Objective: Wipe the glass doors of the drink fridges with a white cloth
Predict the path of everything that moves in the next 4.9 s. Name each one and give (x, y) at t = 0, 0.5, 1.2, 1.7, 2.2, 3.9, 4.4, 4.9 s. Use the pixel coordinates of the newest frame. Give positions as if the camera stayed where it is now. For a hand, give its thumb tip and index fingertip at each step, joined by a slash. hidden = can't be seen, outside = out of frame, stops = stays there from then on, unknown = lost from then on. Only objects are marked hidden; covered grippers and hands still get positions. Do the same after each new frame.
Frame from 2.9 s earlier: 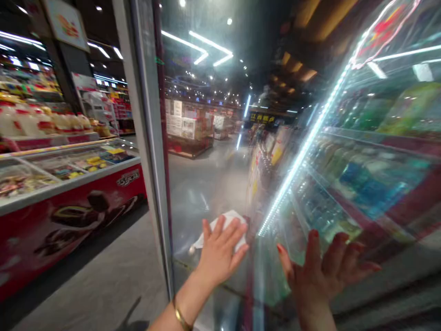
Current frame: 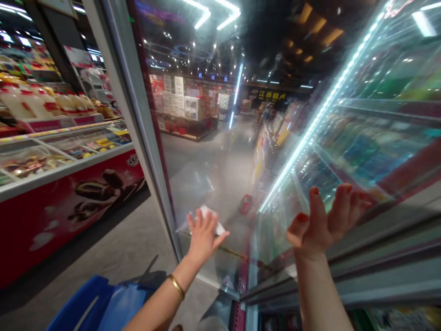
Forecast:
white cloth: (207, 221) (193, 213) (253, 211) (287, 211) (298, 220) (239, 216) (241, 213) (248, 217)
left hand: (229, 226)/(223, 207) (210, 216)/(203, 202) (265, 230)/(273, 212) (297, 234)/(317, 220) (322, 248)/(346, 233) (263, 239)/(281, 224) (259, 233)/(287, 228) (257, 241)/(290, 235)
right hand: (299, 214)/(313, 190) (298, 219)/(309, 191) (332, 245)/(344, 204) outside/(398, 200) outside/(436, 191) (263, 245)/(306, 236) (249, 249)/(263, 209) (260, 237)/(290, 225)

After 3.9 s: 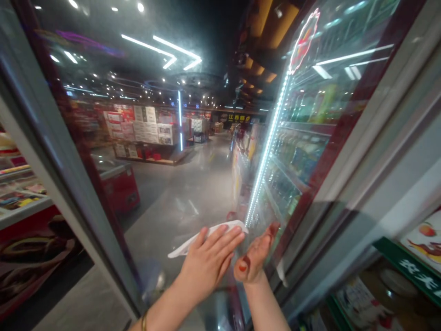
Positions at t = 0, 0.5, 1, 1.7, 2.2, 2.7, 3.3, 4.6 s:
white cloth: (209, 236) (209, 233) (216, 236) (246, 228) (230, 240) (196, 245) (170, 159) (216, 222)
left hand: (234, 254)/(245, 235) (228, 249)/(249, 237) (228, 258)/(252, 243) (150, 239)/(121, 221) (143, 231)/(112, 206) (136, 231)/(111, 210) (118, 242)/(106, 211) (183, 213)/(135, 186)
right hand: (234, 261)/(261, 240) (224, 269)/(232, 225) (232, 254)/(251, 233) (216, 227)/(237, 212) (213, 229)/(244, 221) (193, 239)/(217, 229) (153, 179)/(166, 143) (199, 219)/(233, 205)

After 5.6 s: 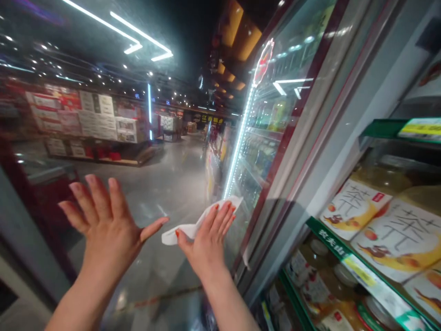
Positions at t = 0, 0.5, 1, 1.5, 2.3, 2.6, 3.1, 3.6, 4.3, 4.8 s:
white cloth: (204, 221) (200, 217) (176, 205) (155, 203) (111, 190) (130, 134) (221, 176) (235, 208) (176, 221) (191, 223)
left hand: (168, 217)/(108, 183) (152, 222)/(110, 182) (123, 239)/(70, 209) (118, 244)/(74, 209) (108, 254)/(62, 218) (107, 246)/(64, 215) (136, 206)/(109, 184) (132, 210)/(105, 186) (131, 208)/(105, 183) (141, 199)/(119, 169)
right hand: (178, 225)/(215, 203) (175, 229)/(202, 203) (154, 220)/(172, 188) (129, 226)/(139, 191) (102, 210)/(79, 183) (112, 162)/(121, 124) (190, 187)/(217, 164) (210, 201)/(239, 183) (159, 241)/(167, 212) (174, 240)/(182, 215)

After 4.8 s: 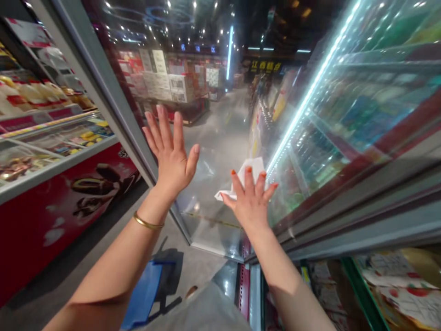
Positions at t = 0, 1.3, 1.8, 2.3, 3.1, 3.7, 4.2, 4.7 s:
white cloth: (245, 181) (299, 192) (298, 195) (301, 193) (280, 196) (269, 203) (275, 192) (286, 175)
left hand: (199, 147)/(177, 110) (197, 153)/(179, 119) (196, 153)/(176, 118) (198, 152)/(177, 119) (201, 146)/(182, 110) (202, 148)/(187, 120) unknown
right hand: (227, 193)/(237, 171) (266, 191)/(313, 182) (262, 193)/(309, 184) (265, 193)/(311, 186) (249, 197)/(280, 186) (249, 205)/(267, 196) unknown

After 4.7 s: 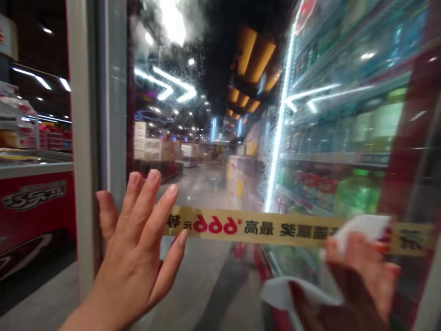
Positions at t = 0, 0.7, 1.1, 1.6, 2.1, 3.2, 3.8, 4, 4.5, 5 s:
white cloth: (334, 262) (267, 229) (308, 276) outside outside (307, 300) (358, 297) outside outside (202, 283)
left hand: (179, 230)/(177, 187) (190, 231)/(177, 184) (191, 248)/(180, 195) (180, 287)/(167, 231) outside/(165, 302) outside/(261, 322) outside/(178, 309) outside/(177, 316) outside/(149, 322) outside
right hand: (282, 277)/(319, 244) (241, 259)/(255, 204) (284, 296)/(298, 250) outside/(332, 305) outside (253, 323)/(320, 281) (291, 295)/(381, 279) outside outside/(256, 307) (166, 323)/(170, 278)

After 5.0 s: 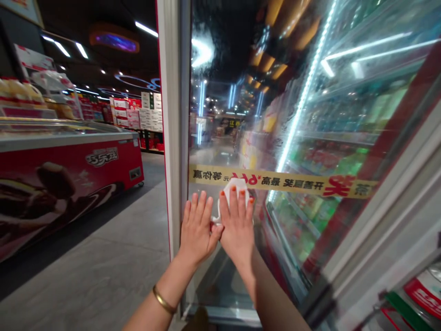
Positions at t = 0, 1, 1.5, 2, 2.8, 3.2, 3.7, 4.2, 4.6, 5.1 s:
white cloth: (234, 198) (244, 192) (253, 198) (273, 201) (300, 221) (306, 235) (295, 237) (284, 232) (275, 256) (278, 253)
left hand: (219, 222)/(211, 199) (229, 216)/(217, 191) (228, 215)/(218, 191) (243, 213)/(241, 190) (274, 216)/(285, 193) (289, 216)/(309, 198) (286, 220)/(304, 202) (275, 246)/(286, 227) (262, 239)/(273, 221) (267, 253)/(282, 238)
right hand: (216, 213)/(222, 190) (223, 213)/(228, 185) (232, 213)/(247, 184) (246, 213)/(278, 189) (269, 219)/(318, 214) (274, 225)/(319, 227) (264, 231)/(305, 231) (265, 235)/(290, 225) (252, 248)/(281, 245) (261, 253)/(282, 245)

